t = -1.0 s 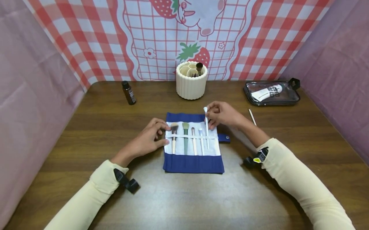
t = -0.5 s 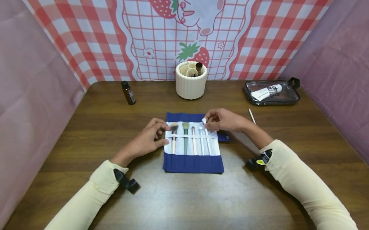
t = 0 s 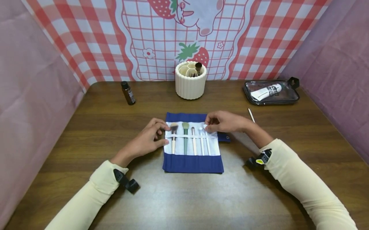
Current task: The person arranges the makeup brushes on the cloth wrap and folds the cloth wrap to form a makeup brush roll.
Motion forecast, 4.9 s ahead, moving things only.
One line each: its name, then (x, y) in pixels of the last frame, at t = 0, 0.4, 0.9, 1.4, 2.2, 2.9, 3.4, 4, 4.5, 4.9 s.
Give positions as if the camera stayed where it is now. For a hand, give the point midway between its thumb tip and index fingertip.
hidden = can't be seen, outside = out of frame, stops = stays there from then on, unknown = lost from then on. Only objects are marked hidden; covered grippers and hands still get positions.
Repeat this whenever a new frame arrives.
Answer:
thin white makeup brush with small tip: (253, 120) (253, 120) (253, 120) (254, 124) (247, 121) (235, 117) (226, 116) (218, 114) (214, 114) (213, 117)
right hand: (206, 129) (210, 124) (244, 113) (248, 116) (243, 114) (230, 105) (221, 101) (216, 98) (213, 98) (213, 102)

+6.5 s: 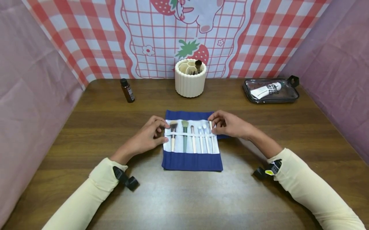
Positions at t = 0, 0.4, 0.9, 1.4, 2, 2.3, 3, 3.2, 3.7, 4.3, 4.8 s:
blue and white cloth brush wrap: (191, 141) (191, 141) (191, 141) (191, 140) (195, 139) (201, 135) (201, 133) (202, 133) (201, 131) stops
white makeup brush with fluffy white tip: (206, 139) (206, 139) (206, 139) (206, 139) (208, 130) (208, 124) (202, 120) stops
thin white makeup brush with small tip: (212, 138) (212, 140) (211, 139) (211, 139) (213, 128) (210, 121) (203, 115) stops
left hand: (169, 134) (169, 134) (168, 133) (172, 120) (167, 127) (169, 139) (180, 158) (181, 156) (181, 149) (182, 139) (182, 140)
right hand: (210, 125) (210, 127) (206, 125) (185, 159) (200, 155) (215, 143) (221, 146) (224, 154) (224, 148) (222, 139) (222, 141)

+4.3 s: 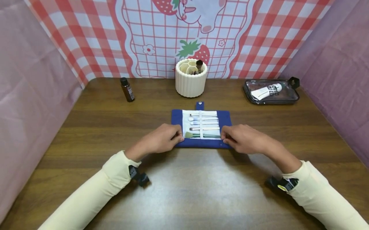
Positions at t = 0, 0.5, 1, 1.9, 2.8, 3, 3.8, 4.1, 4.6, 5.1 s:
right hand: (223, 140) (222, 142) (222, 148) (221, 141) (222, 140) (222, 140) (221, 140) (222, 140) (222, 139) (218, 140)

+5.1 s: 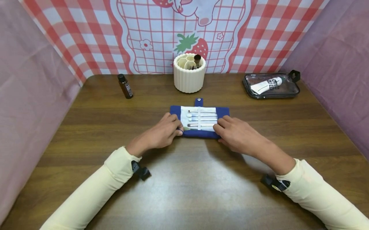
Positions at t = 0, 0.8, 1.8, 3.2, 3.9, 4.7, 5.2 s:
thin white makeup brush with small tip: (202, 112) (202, 112) (202, 115) (200, 116) (200, 116) (200, 118) (199, 122)
right hand: (217, 136) (218, 131) (215, 137) (217, 135) (217, 131) (217, 127) (216, 127)

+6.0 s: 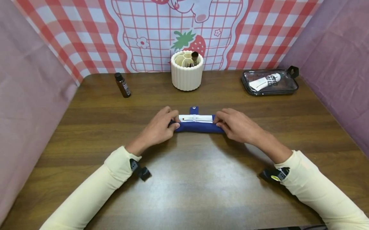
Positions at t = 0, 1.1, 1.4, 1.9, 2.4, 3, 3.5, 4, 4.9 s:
left hand: (178, 125) (178, 123) (178, 121) (179, 116) (181, 117) (182, 122) stops
right hand: (216, 125) (215, 128) (215, 124) (215, 122) (212, 120) (196, 112) (196, 119) (194, 124) (195, 127)

